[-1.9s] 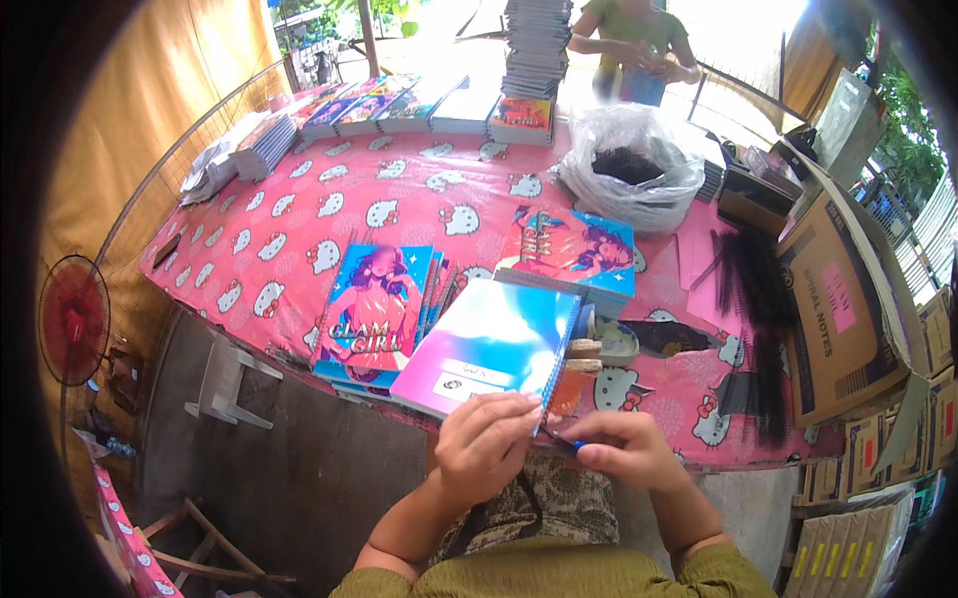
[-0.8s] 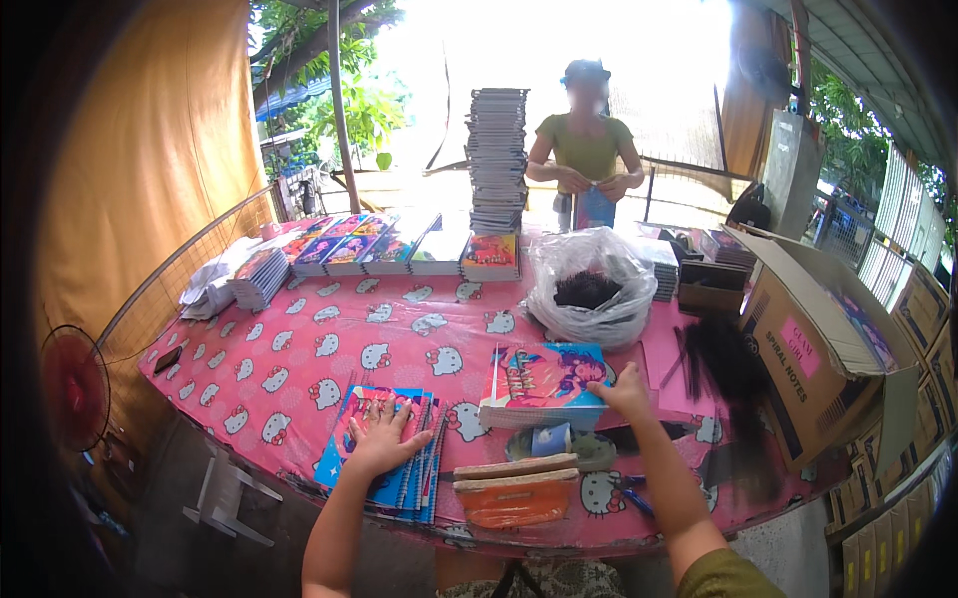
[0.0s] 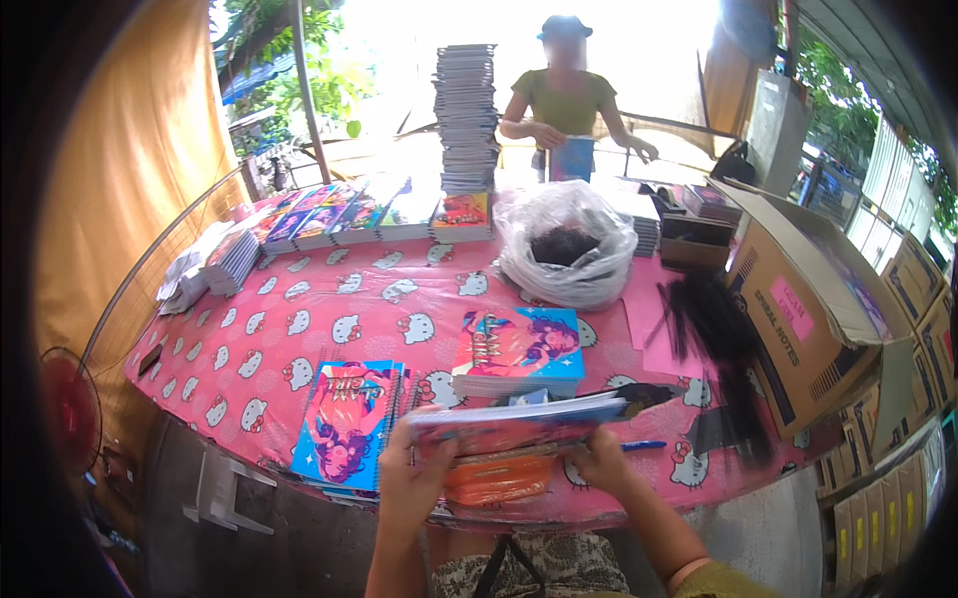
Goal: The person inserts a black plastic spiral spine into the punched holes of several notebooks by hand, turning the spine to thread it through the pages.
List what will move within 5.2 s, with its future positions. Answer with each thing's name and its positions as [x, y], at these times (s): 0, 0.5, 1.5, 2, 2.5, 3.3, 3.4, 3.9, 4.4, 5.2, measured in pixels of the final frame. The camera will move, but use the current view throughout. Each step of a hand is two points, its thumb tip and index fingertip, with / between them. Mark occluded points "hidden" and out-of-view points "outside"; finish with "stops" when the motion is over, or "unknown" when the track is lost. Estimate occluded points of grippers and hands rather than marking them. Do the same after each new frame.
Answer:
Glam Girl notebook: [516, 425] [490, 444] [492, 441] [496, 444] [502, 448] [514, 443] [516, 445] [506, 439] [517, 434] [471, 443]
blue-handled pliers: [635, 447] [635, 447] [635, 447] [635, 447] [635, 447] [635, 447] [635, 447] [635, 447] [635, 447] [622, 462]
blue-strapped slipper: [536, 399] [536, 399] [536, 399] [536, 399] [545, 414] [556, 400] [632, 383] [536, 393] [480, 401] [546, 417]
black plastic spiral coil: hidden hidden [599, 433] [591, 441] [604, 462] [604, 462] [580, 458] [492, 466] [482, 451] [507, 464]
left hand: [450, 441]/[430, 413] [458, 462]/[385, 412] [567, 443]/[557, 429] [562, 454]/[549, 440] [566, 459]/[548, 442] [524, 457]/[502, 437] [521, 455]/[497, 434] [467, 438]/[433, 412] [441, 439]/[427, 414] [523, 510]/[507, 495]
right hand: [565, 452]/[569, 419] [632, 425]/[643, 400] [594, 442]/[587, 428] [595, 444]/[598, 427] [581, 433]/[576, 404] [577, 405]/[578, 381] [570, 411]/[569, 383] [546, 412]/[528, 375] [523, 415]/[514, 390] [628, 481]/[634, 446]

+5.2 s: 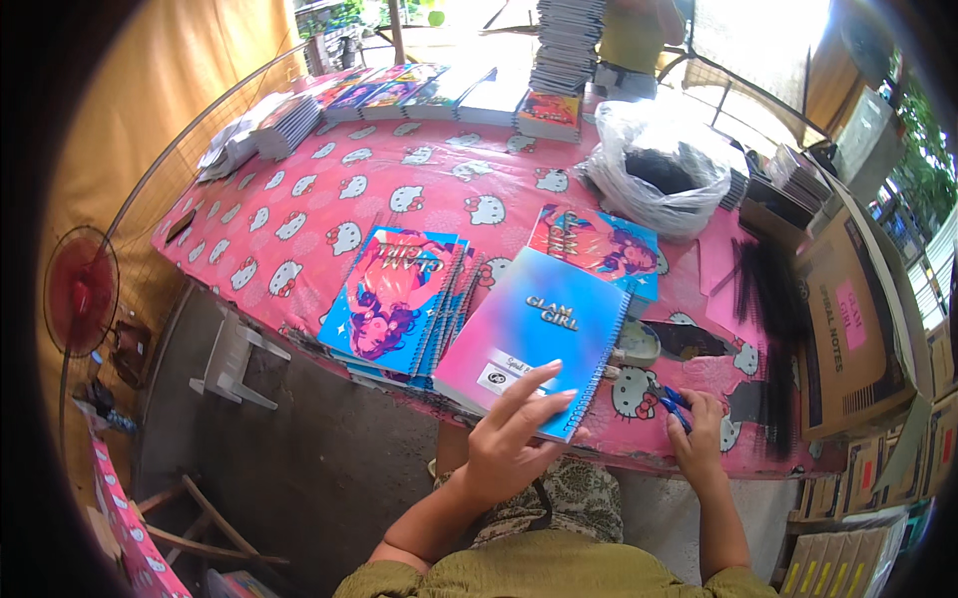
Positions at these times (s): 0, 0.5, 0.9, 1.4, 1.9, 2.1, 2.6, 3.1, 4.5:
Glam Girl notebook: [533, 341] [531, 339] [422, 261] [399, 285] stops
Glam Girl notebook: [596, 247] [596, 247] [596, 247] [593, 249] [616, 317] [600, 343] [559, 345] stops
blue-handled pliers: [672, 404] [613, 450] [668, 410] stops
blue-strapped slipper: [633, 342] [633, 342] [633, 342] [633, 342] [633, 342] [633, 342] [633, 342] [633, 342] [616, 321]
black plastic spiral coil: [602, 368] [608, 359] [363, 223] [351, 283] stops
black plastic spiral coil: hidden hidden hidden hidden hidden hidden hidden [748, 341] [687, 396]
left hand: [576, 428]/[568, 407] [565, 424]/[572, 413] [324, 308]/[317, 329] [355, 311]/[332, 301] [530, 311]/[522, 282] [518, 330]/[515, 289] [524, 338]/[432, 267] [626, 376]/[630, 321] [626, 381]/[611, 355]
right hand: [666, 426]/[682, 391] [618, 470]/[614, 439] [654, 433]/[670, 403] [645, 269]/[657, 266] [675, 354]/[680, 350] [629, 383]/[630, 366] [687, 378]/[700, 361] [747, 351]/[746, 338] [636, 350]/[645, 327]

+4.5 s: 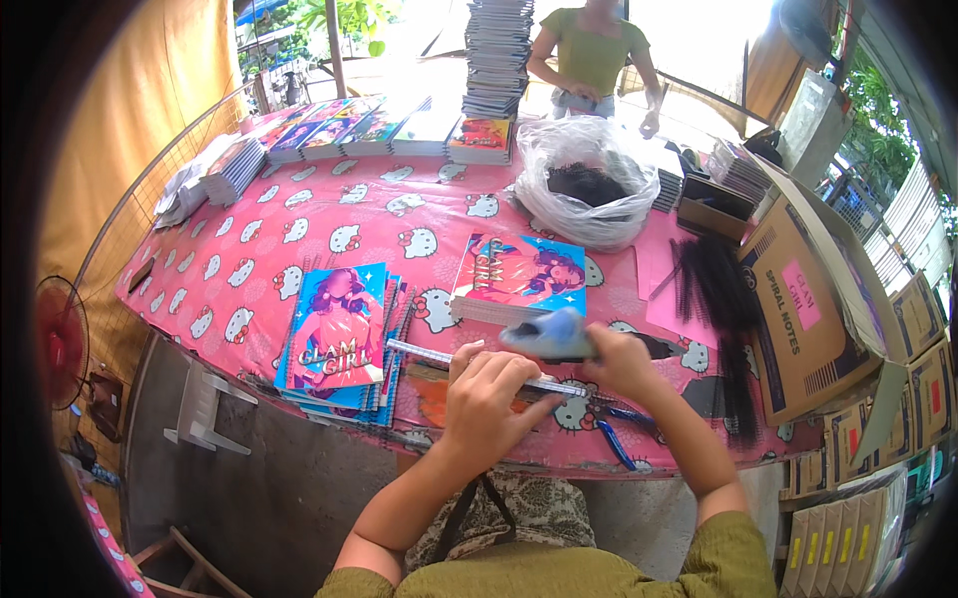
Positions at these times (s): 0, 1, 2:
blue-strapped slipper: [552, 338] [561, 343] [478, 311]
black plastic spiral coil: [629, 413] [629, 413] [507, 363]
left hand: [558, 397]/[537, 374] [508, 384]/[484, 358] [436, 353]/[413, 326]
right hand: [577, 364]/[585, 340] [568, 359]/[562, 332] [508, 339]/[489, 308]

